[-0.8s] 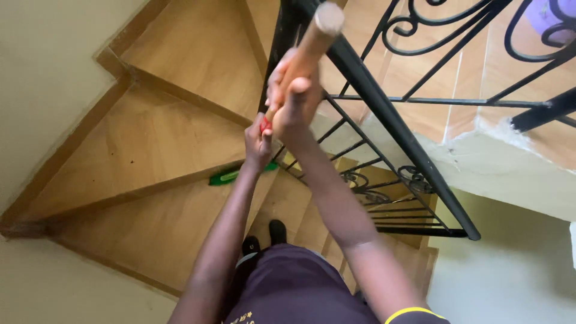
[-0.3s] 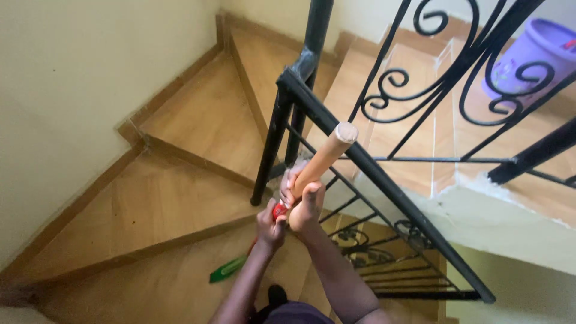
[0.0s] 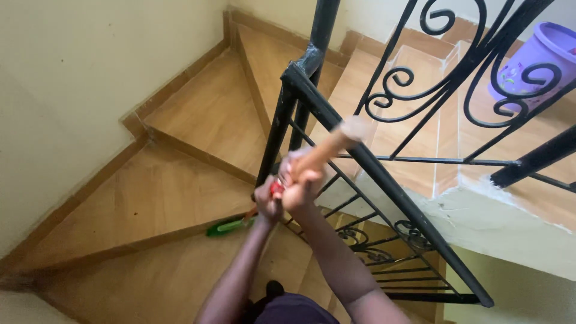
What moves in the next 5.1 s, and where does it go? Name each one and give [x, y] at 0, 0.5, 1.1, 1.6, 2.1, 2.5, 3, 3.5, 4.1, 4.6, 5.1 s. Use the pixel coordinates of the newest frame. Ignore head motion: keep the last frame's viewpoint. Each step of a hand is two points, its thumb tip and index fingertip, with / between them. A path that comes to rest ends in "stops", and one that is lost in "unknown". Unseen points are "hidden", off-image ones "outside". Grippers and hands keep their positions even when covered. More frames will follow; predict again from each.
broom with green head and red and wooden handle: [276, 190] [291, 199] [299, 181] [285, 196] [184, 195] [178, 202] [174, 189] [187, 209] [189, 192] [200, 206] [201, 207]
left hand: [281, 194]/[280, 186] [296, 203]/[294, 199] [310, 187]/[303, 180] [299, 200]/[289, 186] [192, 199]/[203, 188] [183, 207]/[200, 194] [185, 189]/[197, 178] [196, 206]/[210, 200] [198, 191]/[212, 183] [206, 208]/[223, 193] [208, 206]/[226, 189]
right hand: [317, 180]/[294, 166] [318, 155]/[298, 161] [362, 164]/[325, 157] [332, 152]/[300, 161] [214, 181]/[192, 175] [183, 181]/[178, 175] [198, 159]/[180, 160] [192, 171]/[181, 186] [198, 168]/[184, 176] [211, 170]/[197, 183] [218, 188]/[205, 192]

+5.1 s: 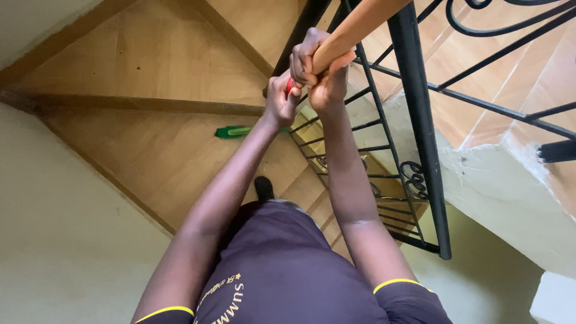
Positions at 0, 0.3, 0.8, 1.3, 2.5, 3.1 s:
broom with green head and red and wooden handle: [292, 86] [289, 90] [259, 52] [283, 60] [320, 12] outside
left hand: [298, 88]/[306, 80] [296, 93]/[303, 90] [271, 57]/[276, 44] [294, 64]/[294, 53] [327, 14]/[308, 4] [331, 7]/[320, 14]
right hand: [353, 65]/[311, 68] [359, 61]/[310, 64] [336, 33]/[289, 31] outside/[312, 19] outside outside

